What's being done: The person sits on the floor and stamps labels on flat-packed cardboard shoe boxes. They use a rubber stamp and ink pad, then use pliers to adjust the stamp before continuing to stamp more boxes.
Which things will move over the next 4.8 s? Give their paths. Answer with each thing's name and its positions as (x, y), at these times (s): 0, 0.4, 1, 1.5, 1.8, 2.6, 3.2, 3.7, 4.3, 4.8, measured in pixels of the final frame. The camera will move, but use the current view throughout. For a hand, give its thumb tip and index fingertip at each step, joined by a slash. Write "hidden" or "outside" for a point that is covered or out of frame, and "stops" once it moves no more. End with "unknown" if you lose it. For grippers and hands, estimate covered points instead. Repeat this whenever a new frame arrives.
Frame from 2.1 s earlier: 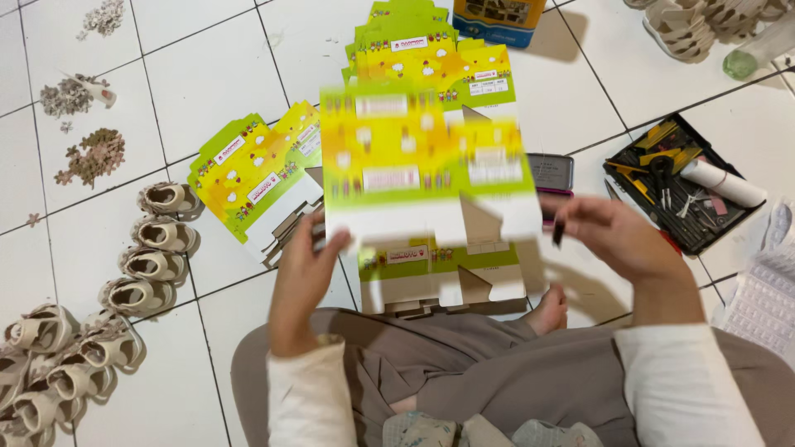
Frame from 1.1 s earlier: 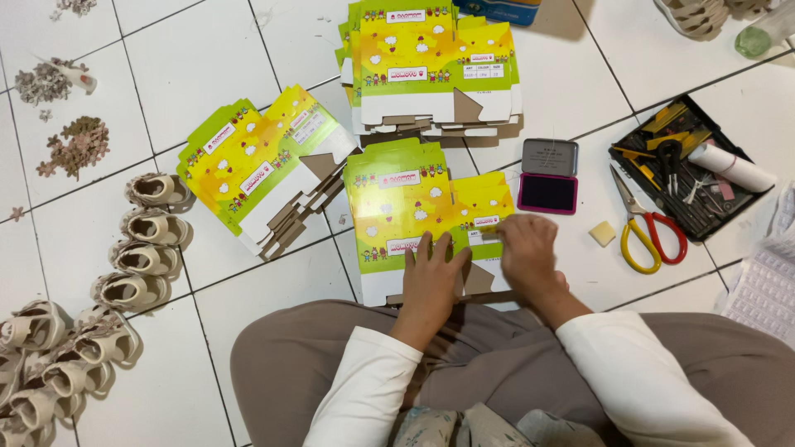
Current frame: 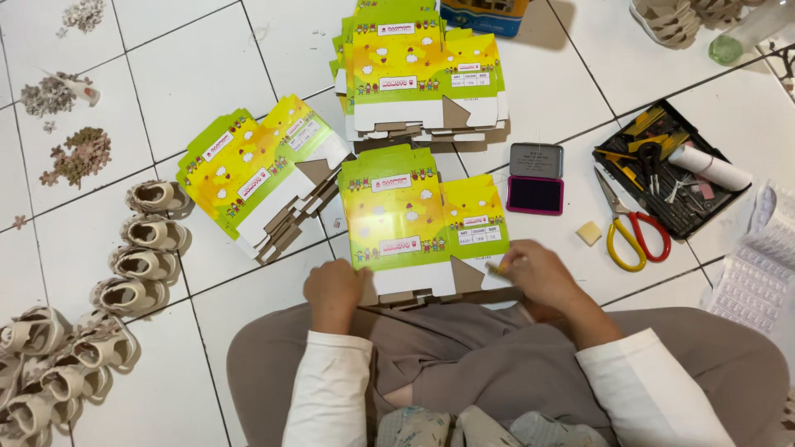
green and yellow flat shoe box: (422, 231) (428, 234) (416, 84) stops
green and yellow flat shoe box: hidden hidden (420, 221) (420, 221) (420, 221) (420, 221) (423, 225) (259, 159) (256, 183) (256, 183)
narrow yellow rubber stamp: (497, 268) (541, 262) (552, 189) (532, 190) (476, 222) (469, 230) (494, 266) (544, 229) (544, 185) (521, 186)
left hand: (372, 270)/(350, 273) (347, 284)/(337, 282) (431, 268)/(425, 235) (436, 290)/(446, 243) (445, 284)/(449, 238) (445, 280)/(458, 227) (365, 268)/(351, 278) (232, 244)/(228, 230) (351, 239)/(332, 219) (450, 291)/(451, 243)
right hand: (506, 268)/(508, 265) (545, 261)/(541, 262) (560, 192)/(560, 189) (539, 191)/(538, 188) (492, 225)/(486, 217) (484, 232)/(474, 224) (502, 263)/(504, 262) (549, 224)/(545, 225) (550, 183)/(551, 182) (531, 192)/(529, 187)

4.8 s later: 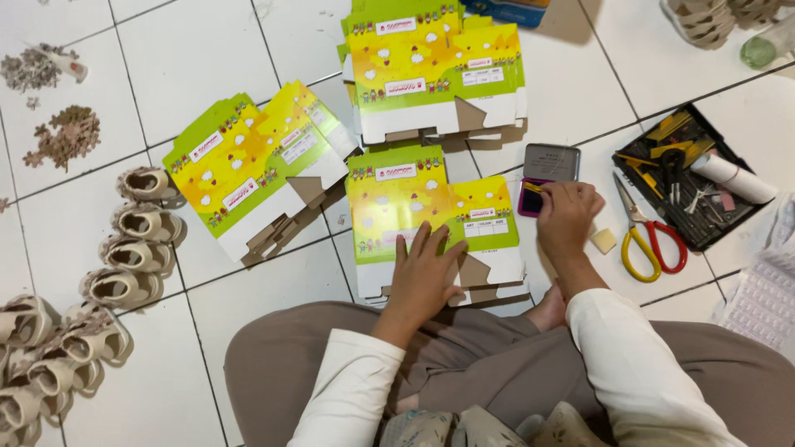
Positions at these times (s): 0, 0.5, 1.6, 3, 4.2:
green and yellow flat shoe box: (431, 221) (431, 221) (438, 222) (259, 169) (259, 169)
narrow yellow rubber stamp: (534, 187) (477, 235) (548, 272) (477, 234) (510, 256)
left hand: (457, 295)/(460, 245) (448, 283)/(464, 244) (369, 272)/(366, 248) (449, 290)/(463, 249) (382, 269)/(362, 276)
right hand: (544, 194)/(543, 189) (492, 239)/(484, 229) (552, 268)/(542, 263) (493, 242)/(485, 230) (519, 258)/(519, 258)

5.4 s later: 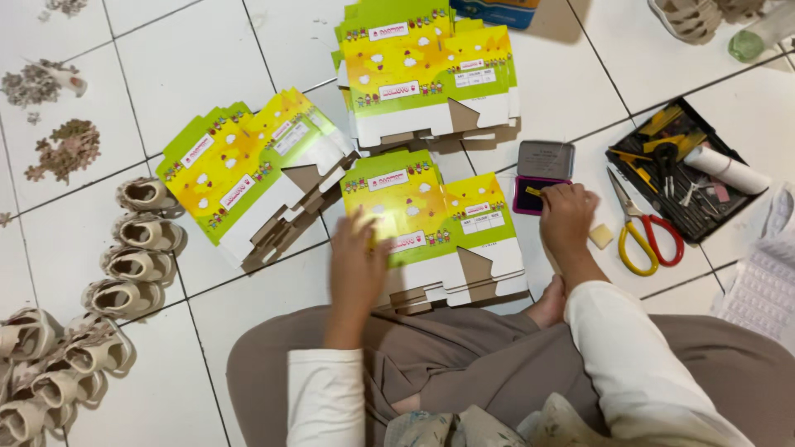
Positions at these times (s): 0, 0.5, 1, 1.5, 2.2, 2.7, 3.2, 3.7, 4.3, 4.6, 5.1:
green and yellow flat shoe box: (431, 227) (431, 227) (431, 227) (429, 227) (367, 197) (255, 171) stops
green and yellow flat shoe box: hidden hidden hidden hidden (427, 231) (427, 231) (427, 231) (427, 231) (430, 230) (437, 225) (417, 194)
narrow yellow rubber stamp: (535, 191) (478, 231) (475, 233) (504, 247) (564, 223) (549, 183) (484, 227) (474, 234) (519, 249) (522, 257) (607, 239)
left hand: (387, 243)/(372, 226) (454, 297)/(462, 246) (454, 294)/(465, 238) (379, 257)/(356, 251) (264, 276)/(262, 249) (304, 241)/(285, 218) (459, 303)/(469, 251) (456, 288)/(468, 239) (378, 261)/(354, 259) (379, 266)/(368, 266) (328, 261)/(330, 232)
right hand: (545, 191)/(544, 189) (494, 239)/(483, 228) (488, 238)/(480, 228) (512, 244)/(514, 241) (575, 220)/(566, 215) (557, 187)/(555, 184) (503, 233)/(492, 223) (490, 242)/(481, 232) (529, 251)/(525, 245) (529, 257)/(526, 257) (610, 233)/(597, 235)

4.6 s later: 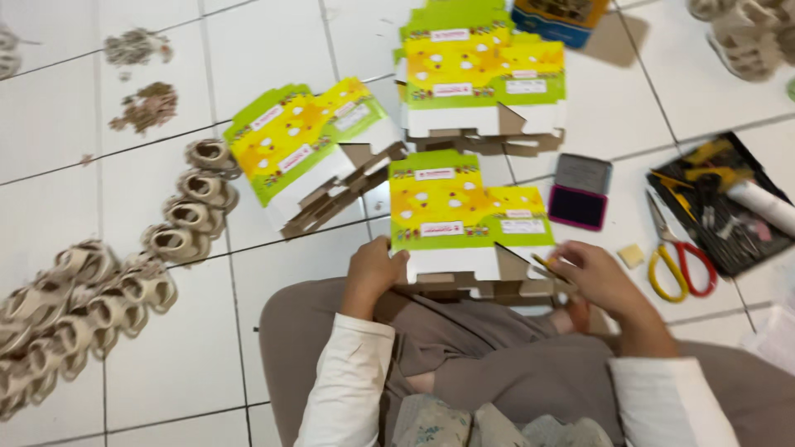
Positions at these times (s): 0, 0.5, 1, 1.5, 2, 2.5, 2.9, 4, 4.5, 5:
green and yellow flat shoe box: (467, 222) (455, 186) (307, 142) (302, 137) stops
narrow yellow rubber stamp: (547, 266) (635, 253) (573, 236) (508, 209) (500, 217) (512, 218) (507, 218) (618, 181) (590, 193) (550, 210)
wider yellow rubber stamp: hidden hidden hidden hidden hidden hidden hidden (674, 152) (598, 180) (555, 198)
black loop-handled tweezer pliers: (706, 192) (706, 192) (706, 192) (706, 192) (703, 186) (694, 179) (690, 183) (755, 183) (774, 163) (725, 186)
left hand: (407, 252)/(396, 251) (364, 234)/(369, 209) (289, 209)/(257, 194) (504, 226)/(509, 217) (500, 225)/(502, 220) (513, 226)/(513, 217) (509, 225)/(510, 218) (617, 189)/(622, 178) (590, 200)/(593, 190) (551, 216)/(553, 204)
right hand: (553, 267)/(551, 266) (639, 247)/(625, 248) (581, 231)/(576, 229) (518, 221)/(518, 213) (678, 200)/(700, 197) (672, 195)/(687, 172) (667, 196)/(683, 181) (705, 170)/(721, 162) (735, 158)/(732, 166) (681, 199)/(691, 184)

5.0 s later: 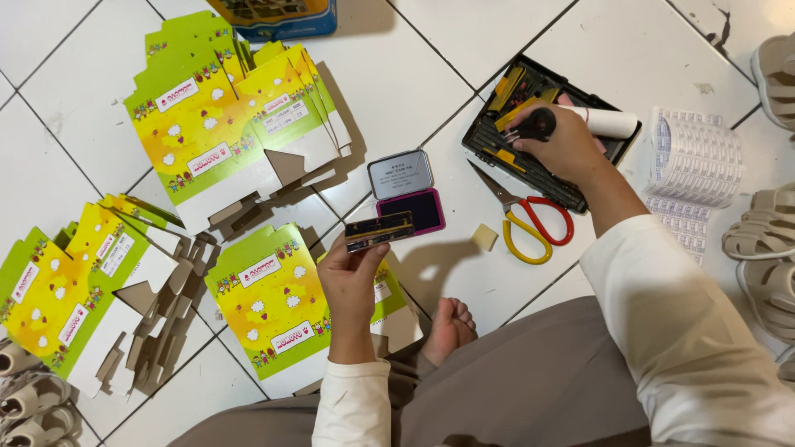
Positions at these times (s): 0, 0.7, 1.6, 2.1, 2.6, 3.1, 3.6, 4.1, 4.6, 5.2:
narrow yellow rubber stamp: (380, 240) (382, 238) (378, 237) (377, 236) (378, 235) (374, 234) (342, 203) (343, 233) (375, 253) (383, 253)
wider yellow rubber stamp: (379, 225) (381, 224) (377, 223) (376, 223) (377, 222) (373, 221) (344, 182) (349, 211) (383, 230) (391, 230)
black loop-handled tweezer pliers: (534, 125) (523, 128) (524, 121) (521, 121) (518, 123) (526, 112) (432, 354) (449, 342) (462, 289) (454, 309)
left hand: (385, 246)/(379, 233) (387, 246)/(383, 235) (383, 244)/(380, 233) (382, 244)/(378, 232) (382, 244)/(378, 232) (379, 243)/(376, 235) (346, 219)/(353, 191) (344, 241)/(359, 208) (379, 264)/(396, 231) (387, 266)/(398, 228)
right hand: (512, 145)/(513, 126) (507, 148)/(503, 133) (508, 145)/(507, 127) (506, 143)/(503, 129) (503, 144)/(501, 128) (505, 138)/(506, 121) (430, 326)/(409, 299) (430, 314)/(433, 286) (440, 289)/(443, 253) (432, 308)/(446, 259)

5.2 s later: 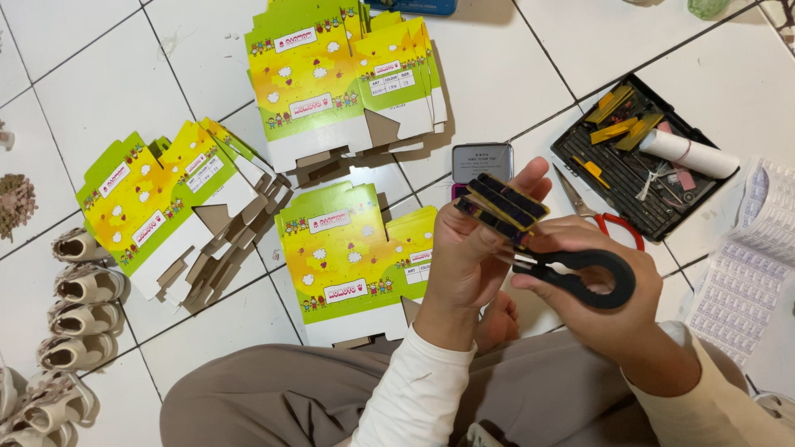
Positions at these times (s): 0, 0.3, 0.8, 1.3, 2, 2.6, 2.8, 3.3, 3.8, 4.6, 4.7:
narrow yellow rubber stamp: (492, 219) (505, 224) (506, 223) (468, 215) (423, 242) (443, 241) (441, 240) (440, 240) stops
wider yellow rubber stamp: (507, 199) (522, 204) (522, 202) (477, 194) (424, 227) (445, 226) (443, 226) (441, 226) (438, 224) stops
black loop-handled tweezer pliers: (581, 274) (573, 270) (572, 267) (584, 268) (617, 157) (565, 155) stops
left hand: (496, 230)/(510, 200) (512, 233)/(521, 196) (513, 233)/(522, 197) (472, 229)/(479, 191) (430, 249)/(423, 225) (448, 249)/(444, 228) (446, 249)/(443, 229) (444, 248)/(441, 230) stops
right hand: (520, 284)/(553, 238) (518, 283)/(548, 231) (517, 282)/(547, 237) (521, 280)/(541, 242) (590, 179)/(601, 161) (543, 171)/(553, 157) (542, 171)/(552, 156) (542, 171)/(552, 158) (550, 174)/(563, 161) (546, 172)/(555, 158) (546, 172)/(556, 157)

